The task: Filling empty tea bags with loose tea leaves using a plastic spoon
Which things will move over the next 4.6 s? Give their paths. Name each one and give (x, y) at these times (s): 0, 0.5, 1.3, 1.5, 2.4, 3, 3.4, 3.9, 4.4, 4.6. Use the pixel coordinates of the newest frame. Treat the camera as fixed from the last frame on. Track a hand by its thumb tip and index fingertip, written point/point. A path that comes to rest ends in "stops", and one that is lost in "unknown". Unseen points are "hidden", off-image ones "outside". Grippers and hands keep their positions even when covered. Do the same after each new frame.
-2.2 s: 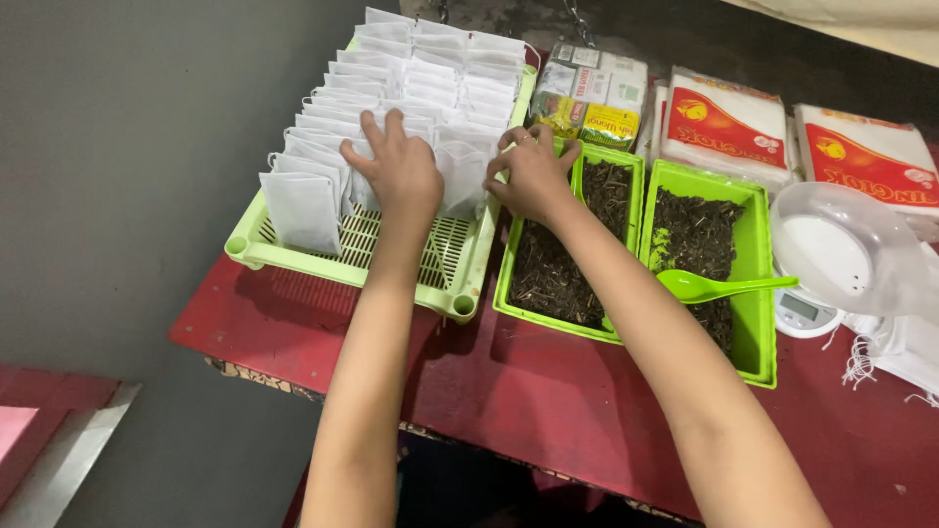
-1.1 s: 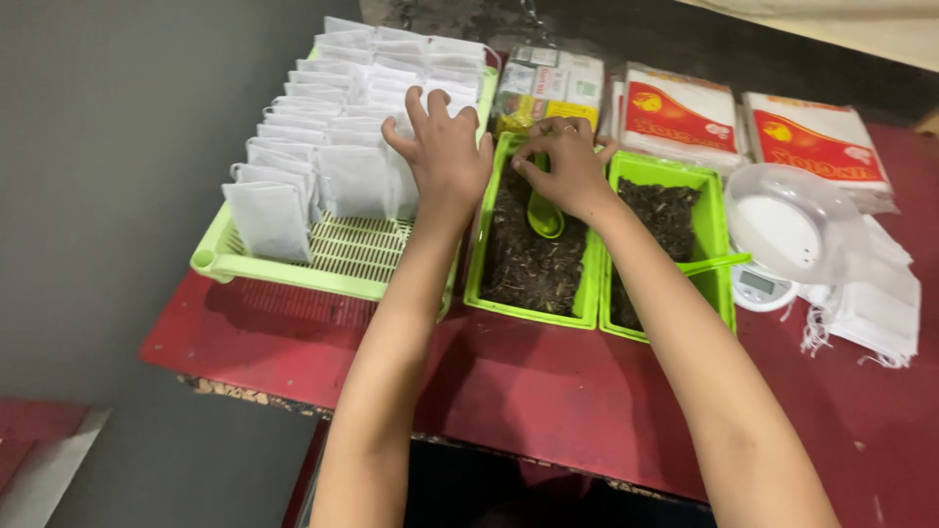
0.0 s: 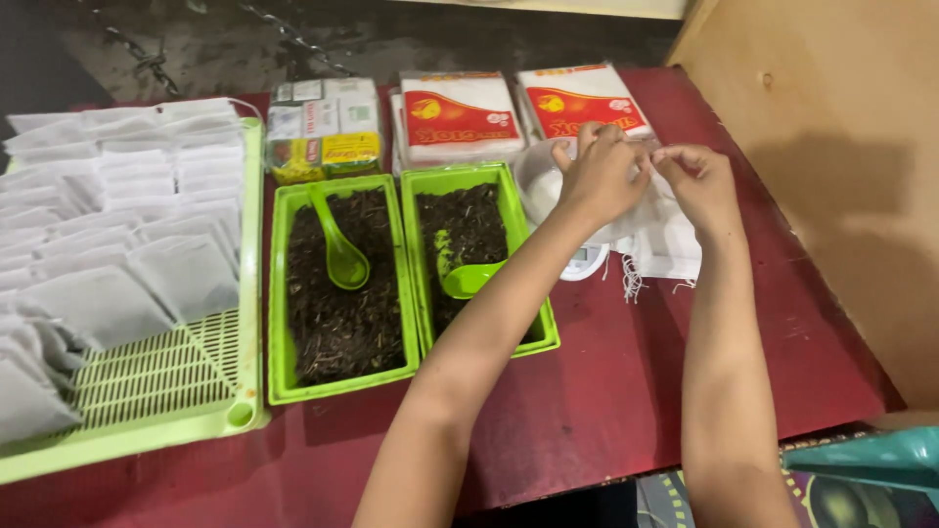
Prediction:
white drawstring tea bag: hidden (673, 197) (681, 170) (667, 137) (450, 110) (422, 229) (426, 233) (423, 225) (439, 236) (435, 235)
left hand: (642, 175)/(641, 174) (677, 188)/(666, 184) (647, 165)/(657, 160) (626, 150)/(639, 136) (416, 148)/(411, 145) (401, 204)/(398, 188) (386, 209)/(389, 222) (395, 214)/(386, 215) (411, 211)/(412, 209) (396, 210)/(399, 213)
right hand: (654, 161)/(648, 151) (668, 205)/(671, 188) (681, 166)/(682, 155) (674, 138)/(684, 107) (457, 126)/(458, 119) (434, 229)/(450, 225) (438, 221)/(440, 206) (432, 206)/(429, 193) (425, 220)/(431, 204) (423, 223)/(426, 198)

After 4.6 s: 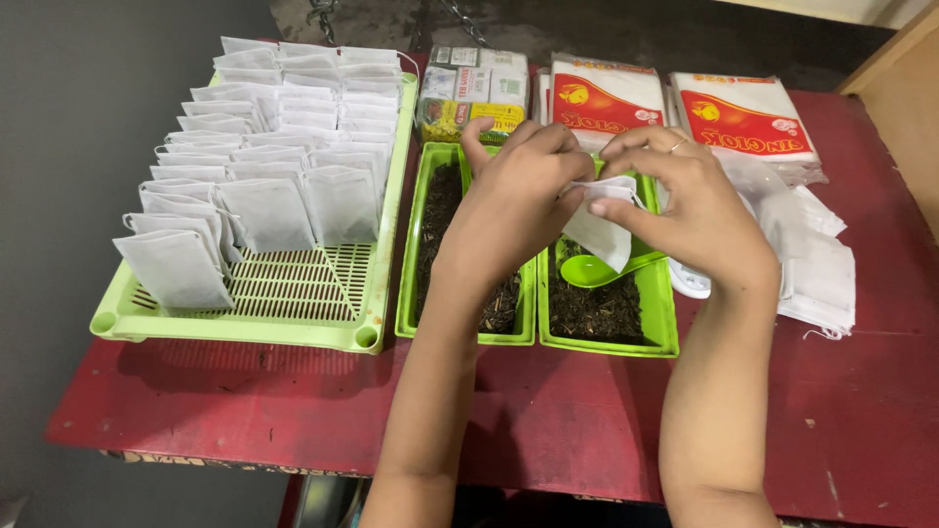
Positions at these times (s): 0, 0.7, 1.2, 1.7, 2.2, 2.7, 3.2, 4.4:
white drawstring tea bag: (600, 221) (583, 215) (589, 181) (587, 181) (591, 190) (590, 180) (583, 195) (602, 162)
left hand: (570, 188)/(570, 192) (576, 186)/(578, 183) (589, 183)/(578, 154) (575, 162)/(570, 161) (575, 167)/(576, 163) (615, 193)/(598, 169) (589, 166)/(573, 165) (576, 150)/(573, 142)
right hand: (592, 207)/(599, 183) (603, 190)/(598, 180) (608, 176)/(613, 163) (622, 170)/(628, 161) (606, 177)/(604, 151) (611, 168)/(618, 165) (619, 164)/(622, 160) (623, 160)/(637, 166)

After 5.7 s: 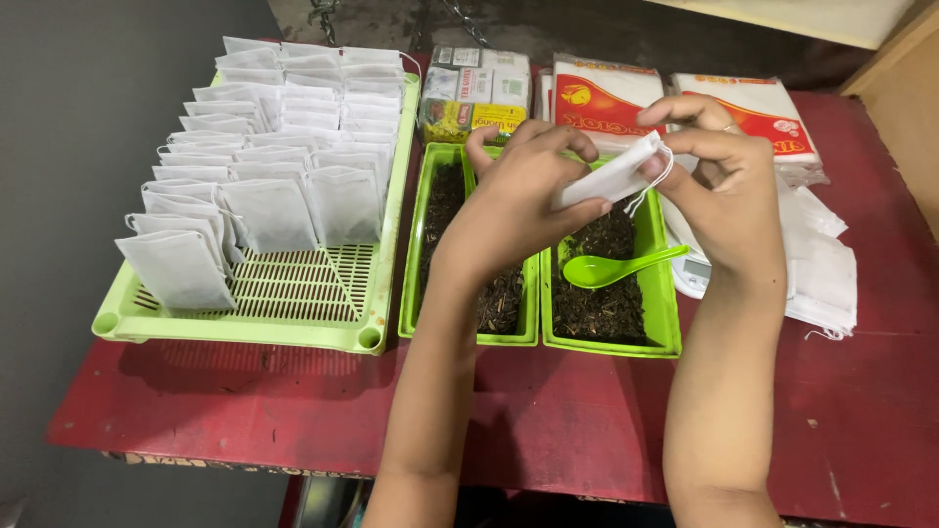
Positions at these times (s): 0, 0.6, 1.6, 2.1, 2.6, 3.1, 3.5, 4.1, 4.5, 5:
white drawstring tea bag: (613, 176) (610, 194) (558, 179) (567, 176) (572, 180) (578, 186) (571, 184) stops
green plastic spoon: (613, 268) (613, 268) (613, 268) (613, 266) (608, 256) (612, 252) (596, 297) (584, 289) (590, 252) (585, 251)
left hand: (604, 210)/(588, 206) (572, 271)/(575, 158) (506, 204)/(526, 194) (528, 206)/(532, 185) (538, 211)/(532, 188) (543, 219)/(543, 189) (538, 214)/(538, 188) stops
right hand: (642, 159)/(636, 156) (645, 153)/(648, 154) (674, 193)/(661, 162) (656, 268)/(643, 247) (642, 249)/(639, 244) (627, 247)/(624, 238) (599, 280)/(599, 278) (603, 274)/(597, 265) (614, 232)/(620, 224) (602, 242)/(620, 234)

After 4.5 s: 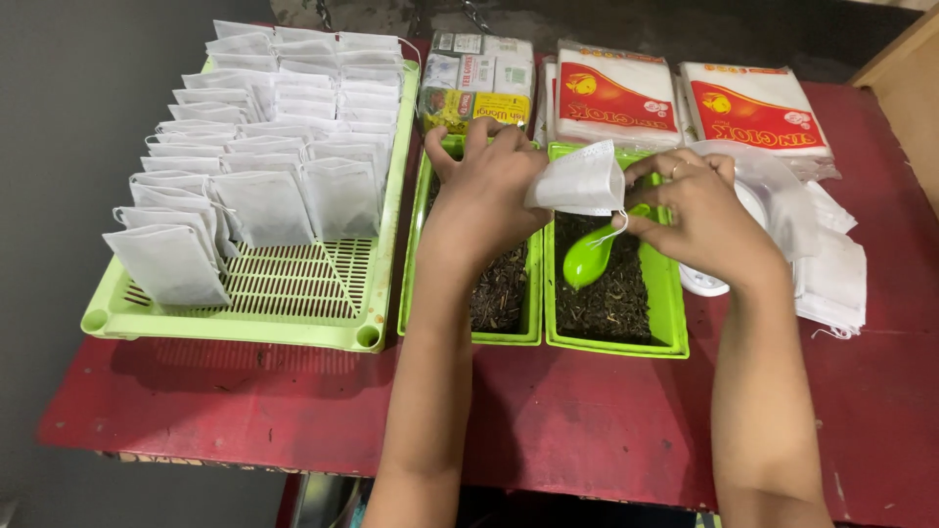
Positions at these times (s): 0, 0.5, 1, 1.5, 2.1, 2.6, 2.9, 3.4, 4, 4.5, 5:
green plastic spoon: (596, 249) (590, 248) (583, 254) (635, 281) (641, 269) (644, 166) (625, 205) (623, 187) (636, 212) (609, 260) (627, 234)
left hand: (542, 214)/(539, 183) (541, 210)/(537, 180) (537, 208)/(537, 190) (541, 215)/(534, 194) (537, 213)/(529, 198) (539, 218)/(533, 198) (536, 212)/(527, 201) (540, 213)/(531, 193) (536, 220)/(533, 206) stops
right hand: (621, 228)/(626, 220) (608, 239)/(626, 230) (597, 231)/(601, 214) (651, 255)/(651, 247) (659, 246)/(661, 235) (657, 169)/(664, 158) (642, 206)/(640, 198) (632, 193)/(636, 187) (655, 189)/(664, 187) (616, 236)/(622, 225) (658, 203)/(663, 203)

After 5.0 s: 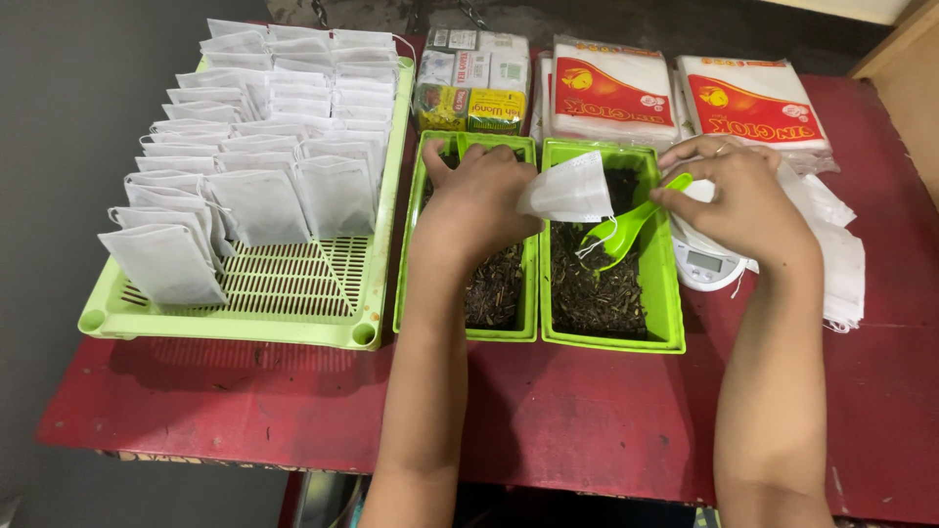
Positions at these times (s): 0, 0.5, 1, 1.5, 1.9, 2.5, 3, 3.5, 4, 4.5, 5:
white drawstring tea bag: (566, 191) (553, 197) (572, 202) (570, 197) (553, 180) (562, 187) (569, 188) (593, 181) (623, 182) (639, 147) (651, 160)
green plastic spoon: (622, 230) (681, 167) (667, 167) (664, 151) (708, 136) (620, 241) (620, 254) stops
left hand: (533, 225)/(527, 209) (495, 221)/(510, 218) (554, 245)/(540, 218) (560, 238)/(546, 220) (536, 224)/(522, 207) (542, 230)/(526, 208) (554, 230)/(529, 213) (594, 245)/(567, 200) (582, 259)/(582, 205) (590, 197)/(580, 193) (618, 224)/(596, 207)
right hand: (654, 199)/(659, 199) (764, 131)/(766, 144) (731, 139)/(736, 149) (752, 172)/(752, 149) (792, 115)/(791, 124) (647, 221)/(664, 225) (650, 209)/(667, 212) (615, 190)/(625, 190) (671, 175)/(666, 162) (650, 204)/(639, 129) (617, 218)/(620, 205)

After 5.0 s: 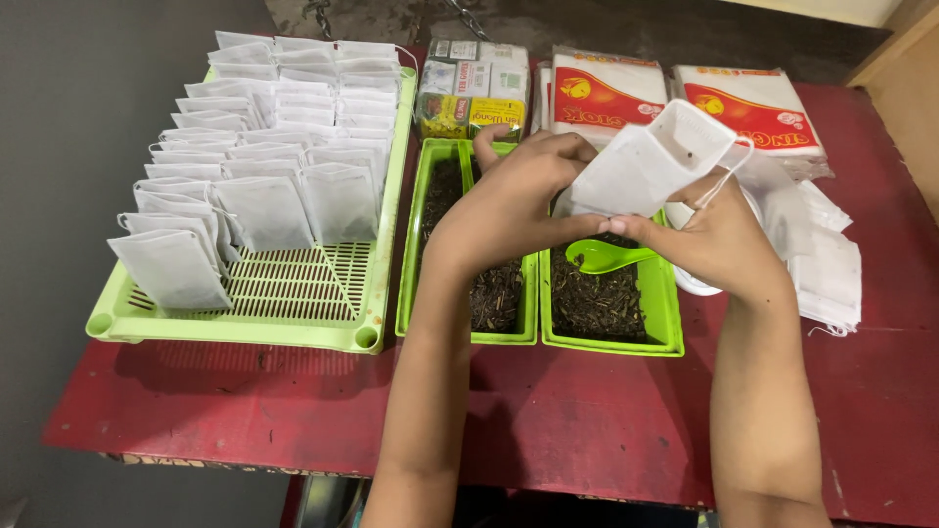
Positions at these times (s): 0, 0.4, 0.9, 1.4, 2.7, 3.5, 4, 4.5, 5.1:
white drawstring tea bag: (646, 166) (651, 132) (652, 142) (623, 197) (609, 221) (605, 219) (595, 211) (597, 225) (604, 224)
left hand: (614, 228)/(592, 212) (597, 214)/(585, 200) (608, 216)/(582, 208) (591, 237)/(573, 201) (601, 199)/(602, 184) (604, 187)/(597, 193) (583, 182)/(584, 187) (610, 198)/(597, 195) (622, 208)/(606, 195)
right hand: (613, 222)/(616, 210) (641, 197)/(642, 178) (632, 202)/(635, 189) (630, 187)/(637, 178) (632, 194)/(625, 188) (634, 178)/(636, 175) (625, 199)/(625, 172) (627, 193)/(634, 188) (633, 191)/(633, 185)

